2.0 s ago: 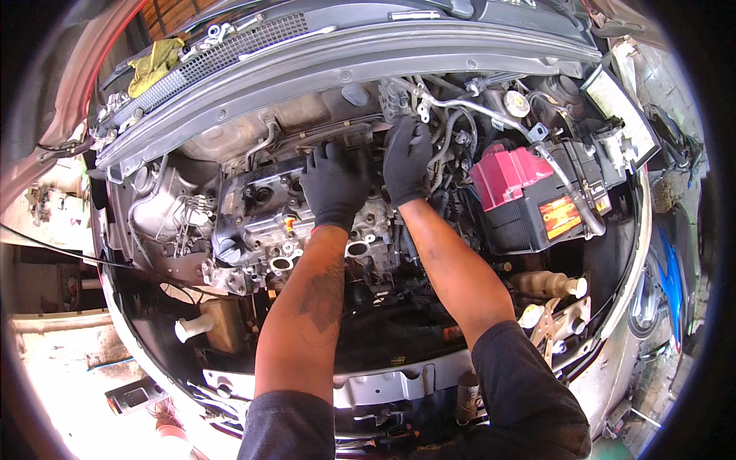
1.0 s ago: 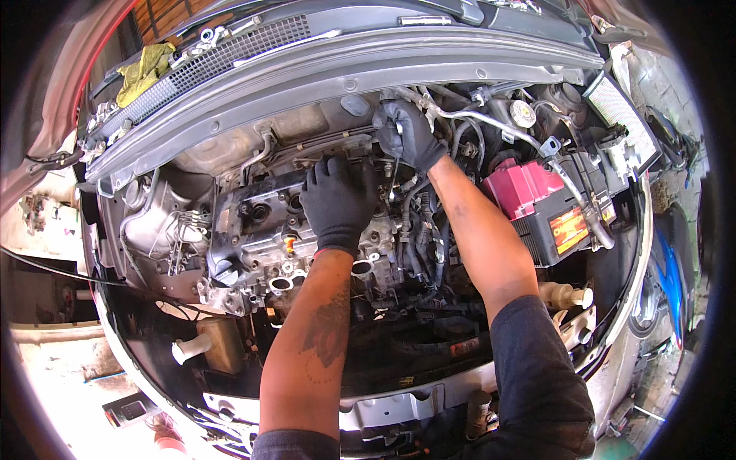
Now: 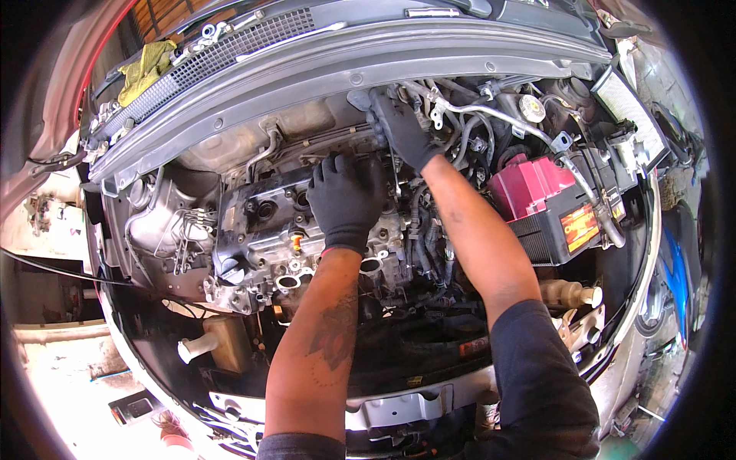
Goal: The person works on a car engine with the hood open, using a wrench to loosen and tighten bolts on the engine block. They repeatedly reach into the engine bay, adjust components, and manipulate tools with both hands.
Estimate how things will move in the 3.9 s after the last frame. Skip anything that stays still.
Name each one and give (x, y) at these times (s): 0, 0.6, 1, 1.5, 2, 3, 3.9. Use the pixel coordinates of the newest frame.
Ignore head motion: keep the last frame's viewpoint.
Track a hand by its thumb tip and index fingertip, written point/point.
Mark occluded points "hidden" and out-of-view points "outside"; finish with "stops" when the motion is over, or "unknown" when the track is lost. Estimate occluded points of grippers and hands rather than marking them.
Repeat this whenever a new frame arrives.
thin gray sensor cable: (394, 168) (410, 153) stops
left hand: (370, 165)/(344, 158) (379, 161)/(349, 155) (378, 163)/(350, 153) (379, 160)/(351, 153) (382, 163)/(352, 154) (382, 162)/(352, 155) (478, 196)/(459, 196)
right hand: (365, 95)/(359, 115) (444, 204)/(449, 197) (438, 228)/(439, 224) (428, 218)/(431, 220) (417, 223)/(421, 227) (393, 193)/(408, 210) (429, 236)/(431, 228)

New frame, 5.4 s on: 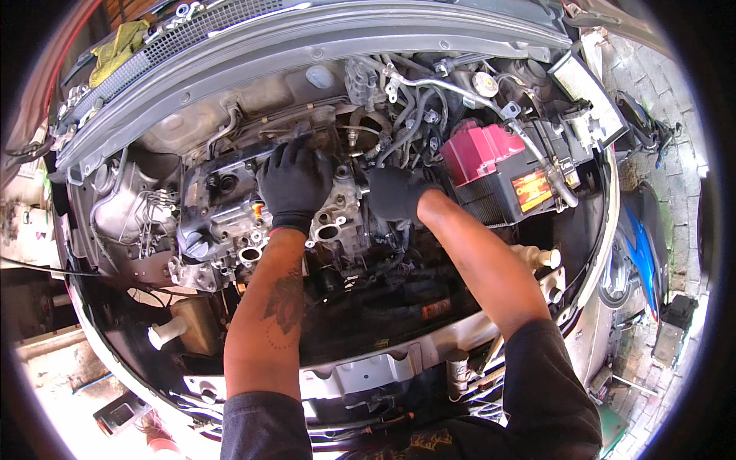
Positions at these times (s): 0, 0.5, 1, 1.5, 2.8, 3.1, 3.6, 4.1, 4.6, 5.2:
curved black rubber hose with metal clamp: hidden hidden hidden hidden hidden (426, 188) (418, 191) (415, 194) (409, 191) (424, 193)
right hand: (384, 204)/(383, 198) (393, 192)/(386, 188) (393, 177)/(399, 176) (387, 173)/(384, 162) (399, 175)/(406, 169) (411, 196)/(411, 175) (414, 204)/(408, 186) (403, 205)/(404, 184) (410, 185)/(415, 181) (418, 192)/(424, 179)

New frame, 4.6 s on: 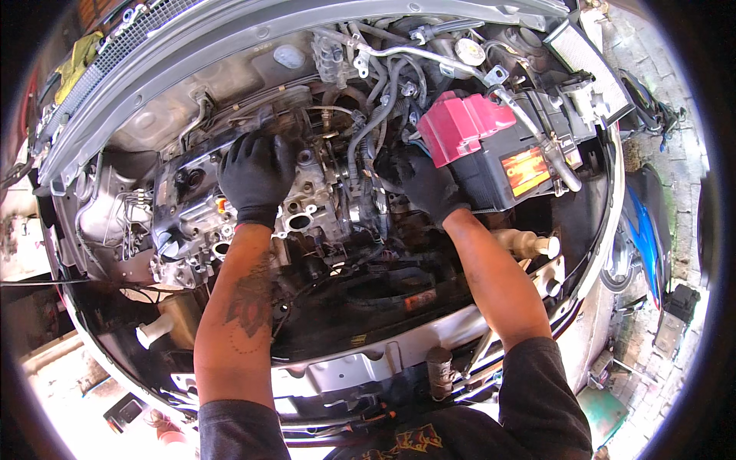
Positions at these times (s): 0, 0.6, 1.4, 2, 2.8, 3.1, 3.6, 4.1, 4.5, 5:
curved black rubber hose with metal clamp: (391, 172) (410, 174) (395, 175) (391, 172) (380, 173) (378, 173) hidden hidden hidden hidden
left hand: (282, 140)/(269, 136) (285, 138)/(274, 135) (281, 143)/(269, 140) (277, 139)/(267, 129) (275, 138)/(265, 134) (273, 139)/(263, 135) (285, 137)/(276, 127) (288, 118)/(274, 102) (299, 133)/(291, 124) (291, 142)/(279, 138)
right hand: (390, 166)/(397, 161) (403, 173)/(409, 159) (382, 190)/(382, 167) (378, 178)/(383, 166) (377, 187)/(371, 159) (380, 185)/(372, 156) (393, 182)/(386, 154) (413, 179)/(398, 141) (403, 188)/(399, 160) (404, 191)/(396, 154)

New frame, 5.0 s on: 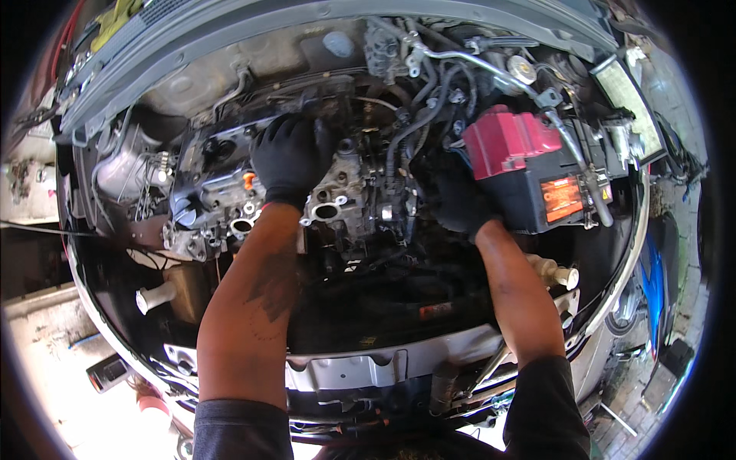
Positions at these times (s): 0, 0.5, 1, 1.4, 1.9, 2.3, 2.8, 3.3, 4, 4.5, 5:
curved black rubber hose with metal clamp: hidden hidden (445, 215) (465, 392) outside outside outside outside outside outside outside
left hand: (324, 126)/(312, 121) (319, 127)/(308, 129) (332, 128)/(320, 131) (370, 367)/(389, 325) outside outside outside outside outside outside outside
right hand: (431, 195)/(428, 156) (416, 197)/(414, 167) (451, 249)/(452, 232) (462, 437)/(464, 419) outside outside outside outside outside outside outside

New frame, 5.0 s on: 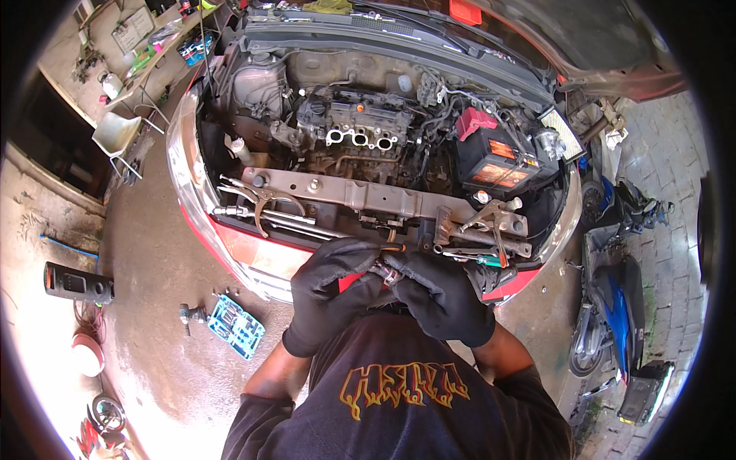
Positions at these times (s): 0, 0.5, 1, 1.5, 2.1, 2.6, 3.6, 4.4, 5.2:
curved black rubber hose with metal clamp: (383, 276) (384, 277) (382, 277) (385, 282) (384, 232) (466, 151) outside stops
left hand: (375, 284)/(371, 260) (374, 284)/(366, 259) (370, 283)/(371, 247) (367, 278)/(374, 261) (354, 230)/(349, 198) (349, 177)/(342, 174) (366, 189)/(358, 190) (360, 186)/(353, 182) (359, 186)/(351, 190)
right hand: (395, 289)/(387, 261) (393, 292)/(385, 260) (395, 293)/(384, 255) (395, 291)/(382, 256) (411, 257)/(412, 215) (480, 182)/(494, 154) (403, 13)/(406, 8) (471, 175)/(468, 160) (408, 149)/(410, 151)

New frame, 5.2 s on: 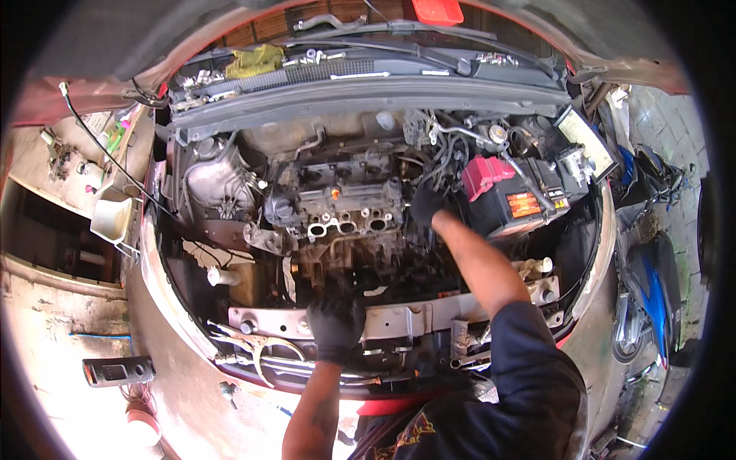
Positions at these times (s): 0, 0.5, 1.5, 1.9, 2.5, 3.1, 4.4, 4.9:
left hand: (358, 302)/(351, 305) (361, 301)/(355, 298) (357, 307)/(348, 309) (357, 306)/(349, 301) (361, 206)/(353, 193) (358, 174)/(350, 173) stops
right hand: (411, 205)/(414, 205) (431, 192)/(432, 193) (414, 154)/(412, 154) (397, 134)/(392, 125) (385, 113)/(386, 104) (412, 158)/(415, 158) (412, 180)/(413, 181) (411, 184)/(413, 186)

